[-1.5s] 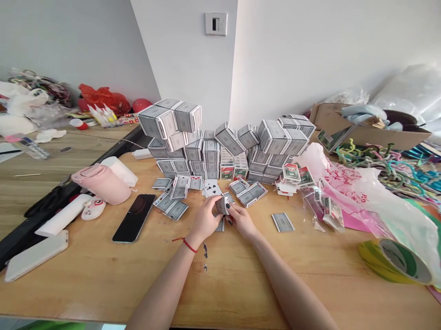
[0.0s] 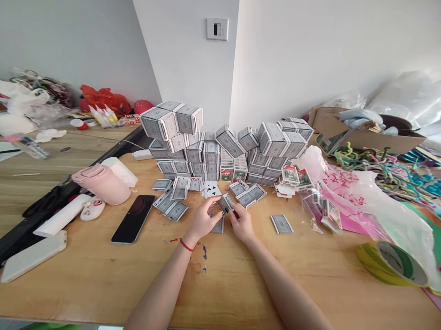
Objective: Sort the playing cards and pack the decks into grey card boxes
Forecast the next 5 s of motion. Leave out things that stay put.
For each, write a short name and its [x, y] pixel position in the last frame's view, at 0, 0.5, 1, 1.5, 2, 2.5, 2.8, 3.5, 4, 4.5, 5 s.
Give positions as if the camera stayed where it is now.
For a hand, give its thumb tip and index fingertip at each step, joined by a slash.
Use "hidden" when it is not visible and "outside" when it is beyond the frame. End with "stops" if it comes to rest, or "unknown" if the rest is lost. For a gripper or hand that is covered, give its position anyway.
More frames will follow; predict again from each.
folded grey-backed playing card: [226, 204] [225, 209] [223, 209] [222, 217] [219, 219] [221, 217] [221, 220] [225, 217] [224, 216] [221, 212] [220, 212]
left hand: [220, 212]/[223, 200] [217, 205]/[219, 205] [218, 205]/[219, 202] [218, 207]/[221, 205] [219, 207]/[219, 212] [221, 208]/[222, 211] [223, 209]/[220, 216] [222, 208]/[224, 213] [219, 205]/[221, 215] [216, 204]/[217, 212] [214, 202]/[214, 212]
right hand: [229, 211]/[224, 206] [227, 214]/[222, 209] [229, 211]/[225, 208] [227, 214]/[224, 217] [222, 217]/[223, 221] [226, 212]/[224, 215] [226, 214]/[226, 220] [229, 209]/[229, 215] [228, 207]/[227, 215] [225, 211]/[226, 216] [223, 216]/[225, 222]

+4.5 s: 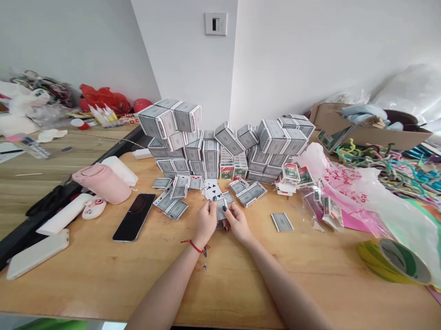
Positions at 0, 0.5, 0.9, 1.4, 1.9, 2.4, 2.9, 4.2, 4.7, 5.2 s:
folded grey-backed playing card: [221, 210] [219, 210] [222, 213] [225, 214] [226, 215] [223, 215] [232, 205] hidden [226, 217] [226, 217]
clubs playing card: hidden hidden hidden hidden hidden [212, 190] [212, 189] [232, 200] stops
left hand: [215, 202]/[217, 210] [214, 200]/[214, 210] [218, 204]/[218, 214] [222, 207]/[220, 219] [226, 210]/[224, 219] [221, 206]/[222, 218] [213, 203]/[215, 198] [226, 212]/[232, 207] [216, 205]/[219, 195] [205, 200]/[206, 194]
right hand: [225, 209]/[226, 215] [223, 215]/[225, 220] [224, 211]/[225, 215] [229, 208]/[228, 215] [232, 208]/[230, 214] [231, 208]/[228, 214] [240, 202]/[237, 202] [235, 202]/[234, 208] stops

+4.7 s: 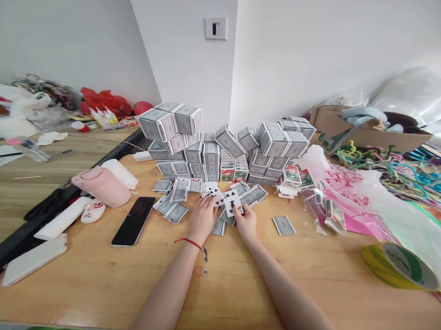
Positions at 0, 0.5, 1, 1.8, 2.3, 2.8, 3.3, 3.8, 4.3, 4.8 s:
clubs playing card: [232, 203] [230, 203] [229, 204] [226, 207] stops
black-suit playing card: [212, 192] [212, 195] [218, 200] [217, 205] [215, 206] [215, 206] [215, 207] [216, 208] [235, 207] [234, 207]
left hand: [217, 208]/[219, 198] [206, 204]/[207, 197] [217, 210]/[224, 210] [217, 207]/[217, 200] [218, 208]/[218, 205] [217, 208]/[217, 210] [217, 208]/[218, 210] [215, 206]/[218, 204] [220, 209]/[223, 205] [221, 209]/[222, 206]

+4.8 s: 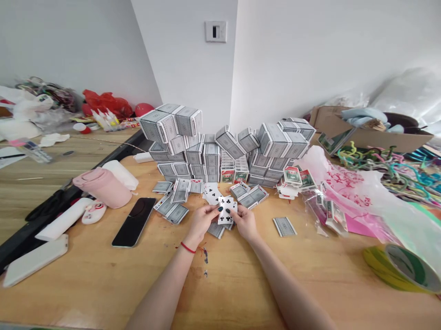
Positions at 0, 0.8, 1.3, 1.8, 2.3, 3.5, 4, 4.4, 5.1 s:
left hand: [222, 210]/[223, 208] [217, 207]/[216, 215] [215, 207]/[216, 219] [214, 207]/[215, 216] [225, 214]/[223, 219] [223, 215]/[223, 218] [219, 213]/[220, 217] [223, 215]/[224, 217] [219, 212]/[221, 216]

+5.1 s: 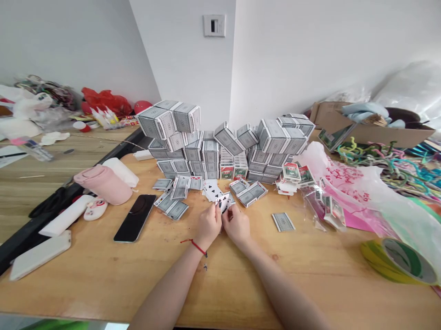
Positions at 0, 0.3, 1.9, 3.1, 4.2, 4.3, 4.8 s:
clubs playing card: [223, 204] [219, 206] [220, 208] [223, 214] [221, 215] stops
left hand: [218, 208]/[220, 212] [213, 202]/[213, 212] [213, 201]/[218, 200] [218, 207]/[219, 203] stops
right hand: [226, 213]/[227, 216] [229, 206]/[227, 213] [226, 210]/[226, 207] [230, 207]/[229, 205] [227, 206]/[227, 207] [226, 208]/[227, 210] [224, 211]/[227, 213]

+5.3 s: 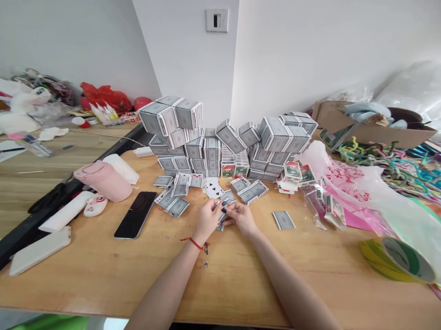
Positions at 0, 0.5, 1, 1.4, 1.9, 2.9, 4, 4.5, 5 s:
clubs playing card: [221, 214] [223, 215] [226, 215] [229, 203] [225, 204] [225, 207] [223, 215] [220, 216] [219, 212]
left hand: [222, 205]/[223, 205] [221, 204]/[222, 209] [225, 206]/[227, 206] [226, 205]/[223, 203] [219, 203]/[219, 201] [220, 205]/[223, 201] [217, 208]/[220, 209] [213, 207]/[219, 210] [211, 199]/[219, 200]
right hand: [225, 209]/[228, 211] [226, 209]/[228, 214] [228, 209]/[228, 212] [237, 200]/[236, 202] [233, 202]/[231, 199] [232, 203]/[233, 207] [228, 208]/[228, 209] [226, 206]/[224, 210] [227, 206]/[229, 210]

